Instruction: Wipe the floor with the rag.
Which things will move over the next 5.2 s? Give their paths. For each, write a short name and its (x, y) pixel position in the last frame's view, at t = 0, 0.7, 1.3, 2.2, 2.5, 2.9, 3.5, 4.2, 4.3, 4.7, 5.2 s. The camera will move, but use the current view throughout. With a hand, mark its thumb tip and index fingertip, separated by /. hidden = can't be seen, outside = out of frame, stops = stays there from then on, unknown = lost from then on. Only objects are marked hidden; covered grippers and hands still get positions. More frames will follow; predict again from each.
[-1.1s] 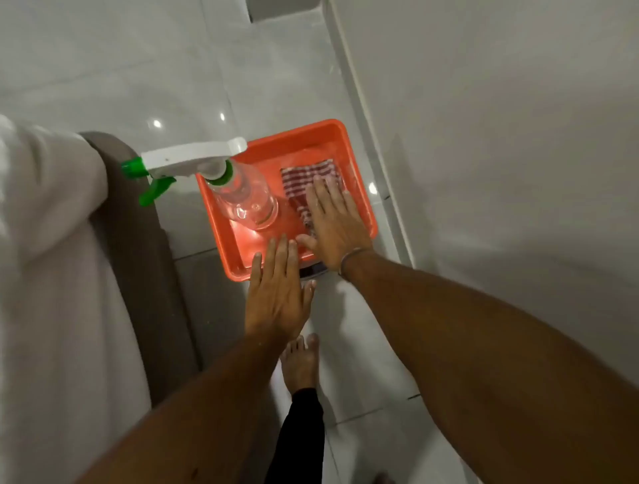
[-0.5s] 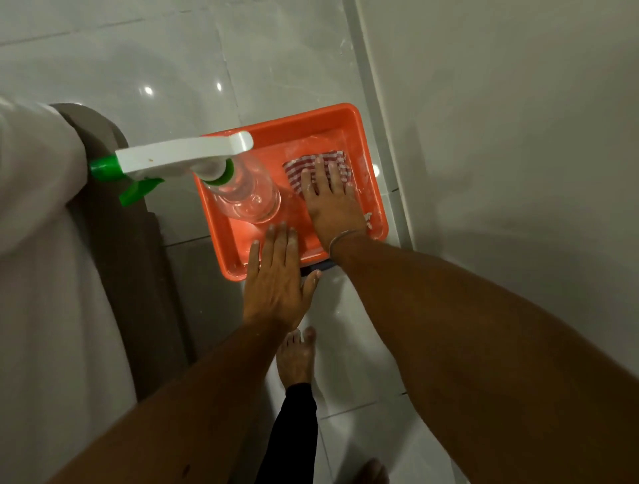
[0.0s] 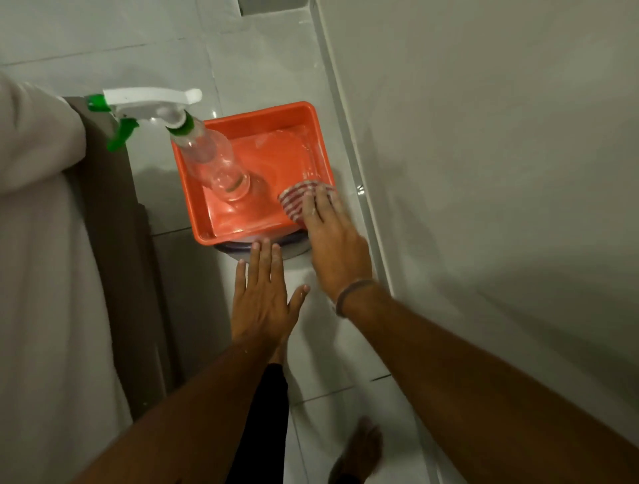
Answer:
red and white checkered rag: (305, 201) (399, 306) (376, 319) (393, 314) (399, 340) (420, 400) (394, 291) (408, 365) (393, 322) (398, 322) (402, 336)
left hand: (305, 284)/(273, 247) (382, 379)/(345, 337) (348, 366)/(336, 336) (351, 355)/(338, 327) (351, 356)/(338, 328) (354, 356)/(341, 327) (356, 359)/(345, 331) (352, 357)/(340, 329) (349, 356)/(337, 327) (353, 354)/(343, 327) (346, 349)/(338, 325)
right hand: (313, 244)/(316, 198) (402, 328)/(405, 298) (363, 334)/(373, 309) (387, 326)/(394, 307) (393, 351)/(401, 332) (411, 409)/(420, 391) (387, 303)/(397, 283) (397, 367)/(403, 348) (386, 334)/(394, 314) (387, 335)/(401, 315) (393, 342)/(401, 324)

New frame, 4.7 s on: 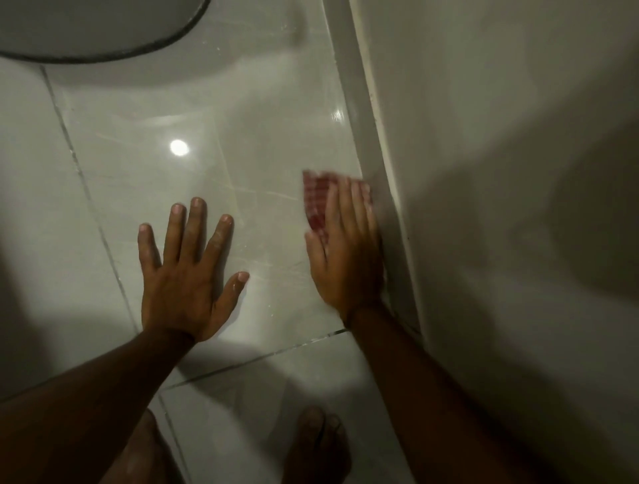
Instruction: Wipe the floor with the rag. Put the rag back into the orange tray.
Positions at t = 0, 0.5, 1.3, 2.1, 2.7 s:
red and white checkered rag: (334, 203) (342, 231) (376, 348) hidden hidden
left hand: (241, 272)/(217, 214) (221, 258)/(204, 207) (240, 291)/(224, 250) unknown
right hand: (313, 232)/(342, 191) (324, 246)/(341, 209) (380, 371)/(373, 342) unknown

